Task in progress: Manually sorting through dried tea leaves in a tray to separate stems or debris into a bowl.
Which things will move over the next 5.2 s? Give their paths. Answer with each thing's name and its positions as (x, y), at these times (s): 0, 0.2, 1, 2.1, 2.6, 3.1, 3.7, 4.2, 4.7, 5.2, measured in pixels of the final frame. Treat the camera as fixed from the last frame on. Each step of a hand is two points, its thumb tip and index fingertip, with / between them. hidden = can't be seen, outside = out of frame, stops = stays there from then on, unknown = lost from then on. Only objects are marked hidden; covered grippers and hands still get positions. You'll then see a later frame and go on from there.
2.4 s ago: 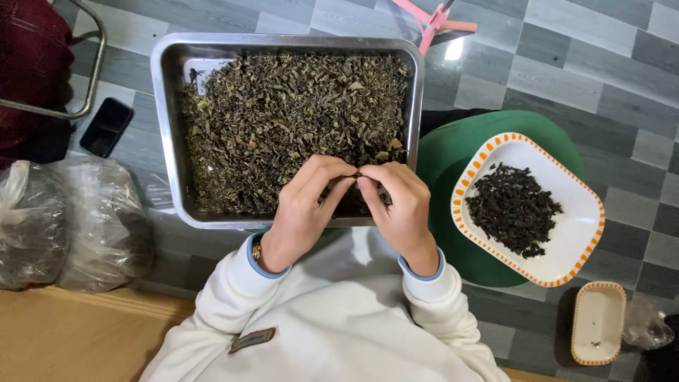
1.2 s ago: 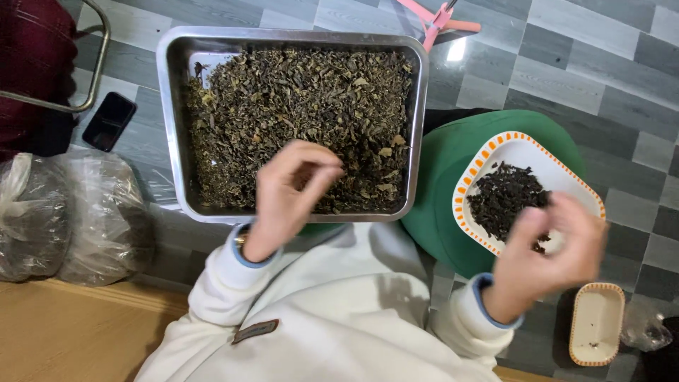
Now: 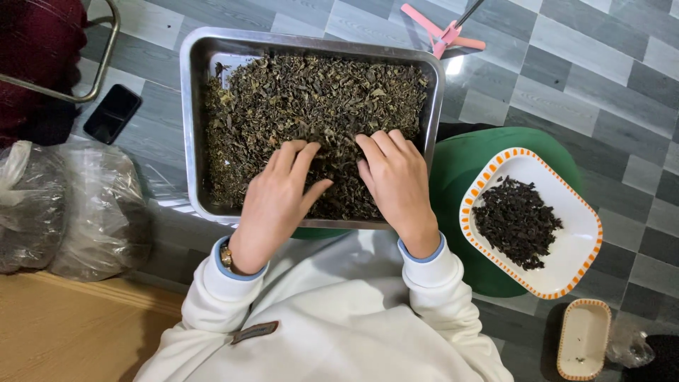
dark dried tea leaf piece: hidden hidden hidden hidden hidden hidden (356, 178) (563, 247) hidden hidden
left hand: (328, 178)/(314, 147) (333, 177)/(318, 136) (329, 163)/(326, 124) (331, 176)/(326, 168) (323, 169)/(320, 169) (307, 159)/(305, 158) (315, 169)/(313, 168) (320, 190)/(311, 185) (224, 112)/(220, 105) (223, 94)/(232, 88)
right hand: (360, 157)/(357, 140) (359, 156)/(348, 140) (351, 157)/(336, 140) (342, 178)/(351, 164) (347, 172)/(350, 166) (333, 171)/(331, 170) (359, 179)/(359, 175) (563, 255)/(570, 251) (500, 236)/(509, 228) (455, 240)/(461, 231)

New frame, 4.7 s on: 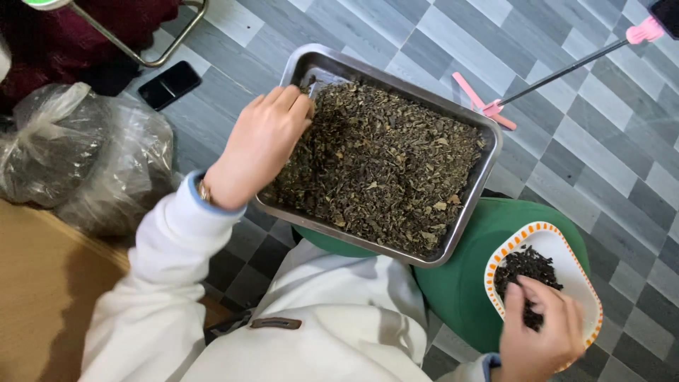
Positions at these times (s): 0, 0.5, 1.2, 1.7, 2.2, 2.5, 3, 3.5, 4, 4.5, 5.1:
dark dried tea leaf piece: hidden hidden hidden hidden hidden (402, 208) (404, 215) (455, 242) (558, 298) (552, 289) hidden
left hand: (304, 115)/(304, 108) (300, 99)/(311, 96) (302, 96)/(309, 92) (346, 149)/(352, 135) (392, 202)/(399, 200) (397, 207)/(400, 207) (374, 177)/(371, 181) (347, 108)/(343, 87) (345, 90)/(350, 86) (350, 98)/(353, 87) (297, 71)/(307, 61)
right hand: (515, 287)/(526, 281) (475, 282)/(484, 274) (473, 280)/(482, 272) (438, 258)/(447, 248) (411, 212)/(416, 205) (403, 209)/(404, 204) (407, 214)/(407, 212) (456, 244)/(464, 239) (554, 305)/(561, 302) (550, 297)/(559, 292) (510, 261)/(524, 257)

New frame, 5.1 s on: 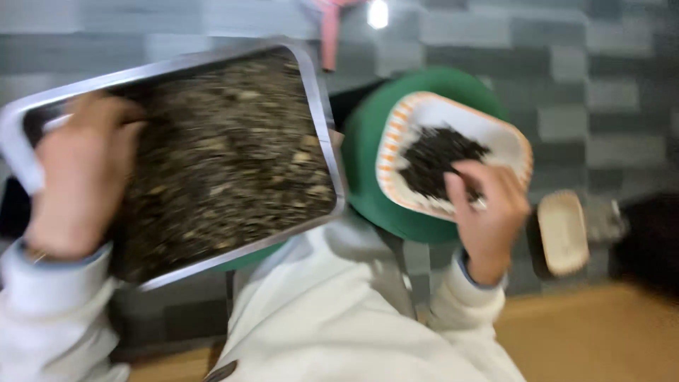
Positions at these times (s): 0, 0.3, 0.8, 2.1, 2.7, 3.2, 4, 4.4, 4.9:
left hand: (132, 130)/(132, 115) (134, 141)/(134, 125) (299, 153)/(291, 140) (322, 166)/(323, 161) (350, 183)/(361, 155) (307, 181)/(313, 173) (319, 199)/(325, 190) (304, 170)/(309, 166) (338, 180)/(339, 179)
right hand: (451, 179)/(460, 169) (453, 188)/(461, 181) (479, 215)/(487, 209) (459, 217)/(469, 212) (458, 220)/(467, 215) (458, 220)/(466, 216) (454, 222)/(462, 216) stops

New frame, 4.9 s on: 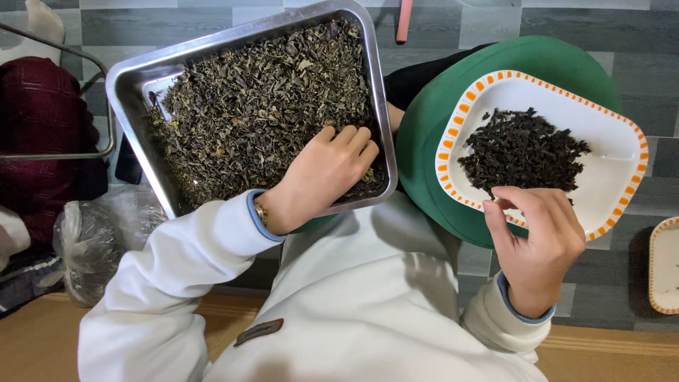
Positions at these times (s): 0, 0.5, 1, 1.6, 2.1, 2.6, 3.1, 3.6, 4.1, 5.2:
dark dried tea leaf piece: hidden hidden (329, 171) (305, 182) (304, 181) (309, 184) (311, 187) (463, 159) hidden hidden
left hand: (358, 152)/(358, 151) (351, 154)/(350, 154) (326, 172)/(327, 163) (306, 182)/(299, 178) (304, 178)/(299, 178) (304, 181)/(303, 184) (303, 183)/(306, 190) (309, 186)/(298, 187) (281, 177)/(276, 172) (282, 182)/(277, 178)
right hand: (489, 198)/(500, 194) (485, 198)/(495, 191) (415, 198)/(417, 191) (303, 181)/(302, 174) (304, 178)/(303, 174) (308, 183)/(306, 177) (316, 184)/(311, 181) (470, 169)/(477, 157) (345, 153)/(343, 139) (302, 127)/(281, 117)

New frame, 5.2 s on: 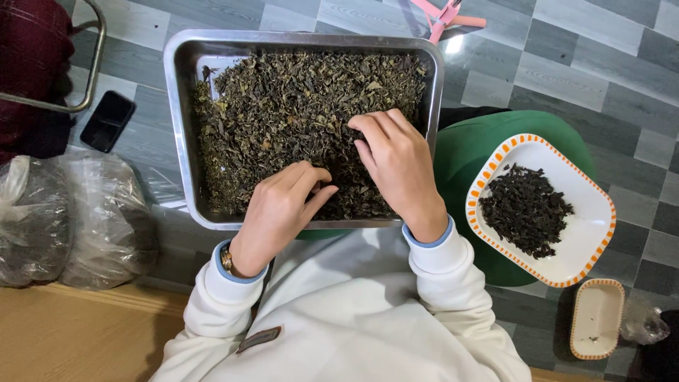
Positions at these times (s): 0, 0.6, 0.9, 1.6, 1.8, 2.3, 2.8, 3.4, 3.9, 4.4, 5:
curved dried tea leaf with stem: hidden hidden (354, 140) (380, 161) (371, 164) (365, 168) (463, 182) hidden hidden hidden hidden
left hand: (329, 185)/(327, 180) (329, 186)/(327, 181) (328, 185)/(328, 180) (339, 185)/(338, 182) (360, 188)/(357, 171) (360, 176)/(361, 171) (310, 170)/(308, 161) (307, 170)/(299, 168) (320, 172)/(311, 166) (320, 171)/(312, 165) (348, 176)/(351, 162)
right hand: (359, 138)/(348, 124) (357, 141)/(347, 130) (359, 140)/(354, 135) (381, 160)/(395, 154) (373, 163)/(387, 160) (368, 167)/(382, 167) (467, 181)/(486, 191) (515, 207)/(527, 200) (355, 163)/(356, 149) (357, 161)/(356, 154) (357, 167)/(355, 159)

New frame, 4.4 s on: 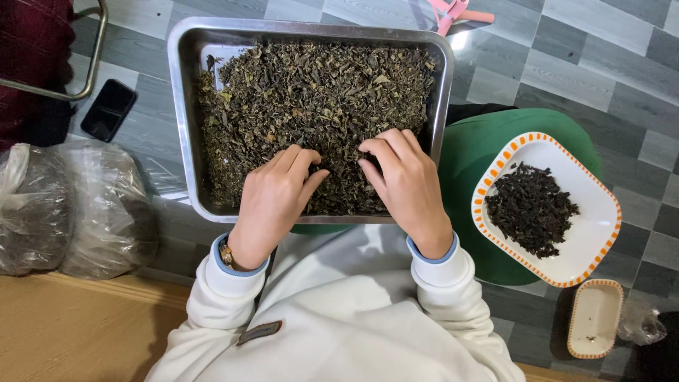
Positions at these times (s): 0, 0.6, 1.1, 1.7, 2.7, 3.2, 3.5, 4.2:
dark dried tea leaf piece: (361, 155) (359, 165) (414, 195) hidden hidden hidden hidden hidden
left hand: (324, 167)/(316, 161) (353, 172)/(357, 158) (331, 173)/(334, 166) (319, 142)/(322, 128) (349, 174)/(352, 170) (356, 176)/(361, 178) (359, 179)/(361, 177) (359, 182)/(365, 172)
right hand: (361, 158)/(361, 150) (362, 163)/(360, 155) (421, 193)/(420, 189) (563, 237)/(580, 224) (386, 200)/(386, 192) (367, 176)/(362, 176) (369, 179)/(362, 181) (372, 175)/(365, 180)

